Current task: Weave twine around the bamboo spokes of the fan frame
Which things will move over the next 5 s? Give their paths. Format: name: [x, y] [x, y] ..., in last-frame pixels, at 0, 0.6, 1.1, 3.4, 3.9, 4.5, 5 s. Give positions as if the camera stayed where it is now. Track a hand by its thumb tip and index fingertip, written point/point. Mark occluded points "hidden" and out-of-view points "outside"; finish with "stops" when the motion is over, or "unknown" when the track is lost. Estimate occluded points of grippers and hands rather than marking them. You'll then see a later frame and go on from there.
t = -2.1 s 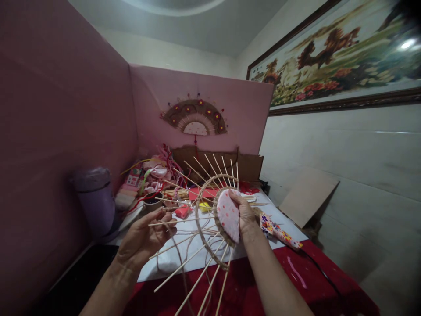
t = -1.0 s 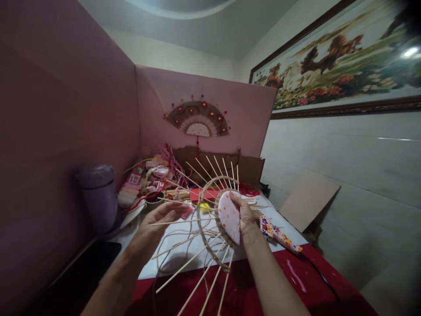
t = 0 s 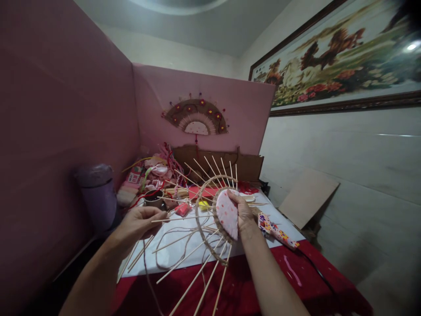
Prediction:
jute twine: [162, 233] [154, 216] [172, 236] [183, 241] [176, 250] [170, 250] [174, 245]
left hand: [170, 213]/[166, 224] [156, 203]/[152, 208] [186, 232]/[187, 231] [179, 235]/[183, 207] [182, 231]/[187, 214] [173, 240]/[182, 231] [166, 229]/[168, 232]

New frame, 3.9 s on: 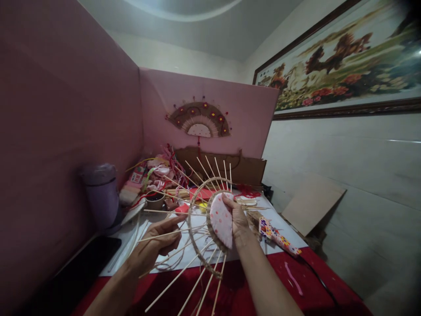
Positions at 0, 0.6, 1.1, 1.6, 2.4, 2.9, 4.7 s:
jute twine: [174, 250] [168, 250] [172, 245] [193, 245] [193, 244] [194, 243] [179, 247]
left hand: [180, 232]/[187, 215] [171, 239]/[181, 232] [165, 229]/[167, 231] [184, 245]/[192, 246] [183, 240]/[190, 246] [181, 243]/[183, 249] [157, 235]/[180, 243]

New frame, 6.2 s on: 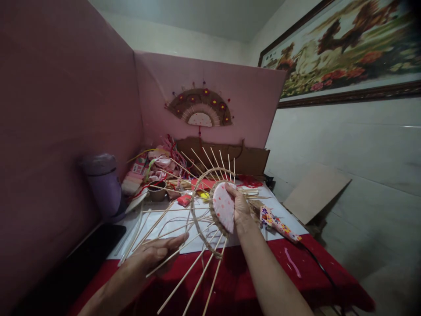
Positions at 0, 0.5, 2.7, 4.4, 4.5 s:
bamboo fan frame with pink dotted center: [214, 206] [213, 203] [218, 202] [216, 197] [217, 197]
left hand: [167, 246]/[182, 237] [170, 240]/[173, 232] [169, 255]/[185, 241] [157, 253]/[167, 247] [160, 256]/[166, 247]

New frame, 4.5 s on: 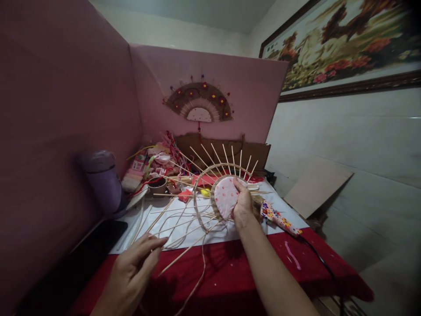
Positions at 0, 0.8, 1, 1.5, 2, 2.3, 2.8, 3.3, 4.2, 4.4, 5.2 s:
bamboo fan frame with pink dotted center: [216, 192] [217, 190] [217, 189] [219, 189] [220, 189] [220, 189] [222, 188] [220, 188] [224, 183] stops
jute twine: [179, 232] [199, 245] [203, 242] [200, 241] [201, 240] [198, 240] [184, 232] [186, 234] [205, 236] [202, 234] [199, 229]
left hand: [160, 251]/[167, 241] [200, 254]/[206, 251] [202, 257]/[209, 248] [198, 261]/[203, 240] [192, 260]/[200, 238] [193, 264]/[199, 240] [157, 259]/[173, 238] [170, 260]/[178, 243] [208, 247]/[206, 234] [206, 244]/[203, 231] [202, 235]/[201, 222]
right hand: [234, 178]/[235, 181] [237, 176]/[234, 181] [238, 176]/[235, 180] [238, 178]/[237, 179] [239, 179]/[236, 179] [239, 178]/[237, 179] [239, 178]/[237, 179] [238, 177]/[235, 178] [245, 177]/[242, 180] [246, 178]/[245, 180] [249, 178]/[244, 180]

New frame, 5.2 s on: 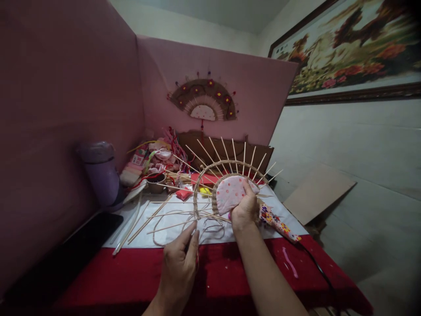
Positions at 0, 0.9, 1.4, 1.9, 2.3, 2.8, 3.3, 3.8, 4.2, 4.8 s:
bamboo fan frame with pink dotted center: [226, 181] [225, 181] [223, 180] [219, 186] [221, 187] [219, 191] [211, 194] [227, 184] [228, 182] [231, 181]
jute twine: [195, 228] [197, 228] [196, 231] [186, 231] [176, 233] [179, 233] [192, 234] [201, 227] [201, 220] [201, 221]
left hand: [198, 235]/[198, 221] [197, 236]/[202, 227] [189, 228]/[190, 233] [177, 224]/[186, 224] [158, 230]/[162, 228] [164, 231]/[168, 226] [201, 209]/[199, 209] [201, 224]/[208, 225] [199, 233]/[212, 227] [199, 209]/[202, 204]
right hand: [250, 179]/[245, 182] [248, 179]/[243, 184] [244, 179]/[244, 183] [237, 179]/[238, 183] [237, 181]/[237, 183] [233, 182]/[229, 181] [225, 184]/[224, 181] [243, 183]/[241, 180] [243, 182]/[240, 181] [247, 182]/[243, 180]

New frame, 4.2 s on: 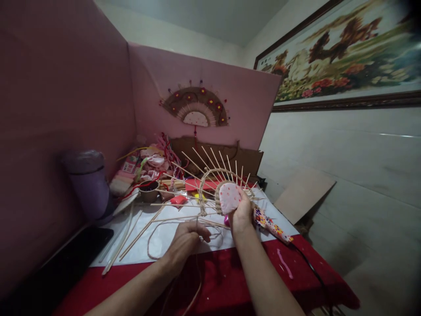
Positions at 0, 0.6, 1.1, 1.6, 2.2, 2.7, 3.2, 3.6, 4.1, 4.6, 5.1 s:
bamboo fan frame with pink dotted center: [224, 188] [227, 186] [225, 186] [222, 187] [222, 188] [223, 188] [224, 187] [226, 186] [226, 177] [226, 172] [230, 170]
left hand: [197, 242]/[210, 235] [196, 218]/[199, 212] [196, 217]/[198, 208] [199, 216]/[200, 216] [198, 214]/[201, 223] [201, 219]/[200, 222] [201, 219]/[200, 221] [202, 216]/[200, 220] [199, 212]/[200, 216] [195, 209]/[200, 208] [190, 208]/[192, 205]
right hand: [238, 187]/[235, 186] [241, 187]/[238, 185] [241, 186]/[237, 185] [237, 187]/[234, 185] [237, 187]/[233, 185] [237, 188]/[234, 186] [238, 188]/[235, 187] [244, 186]/[240, 186] [240, 182]/[234, 179] [221, 186]/[213, 184] [210, 190]/[207, 190]

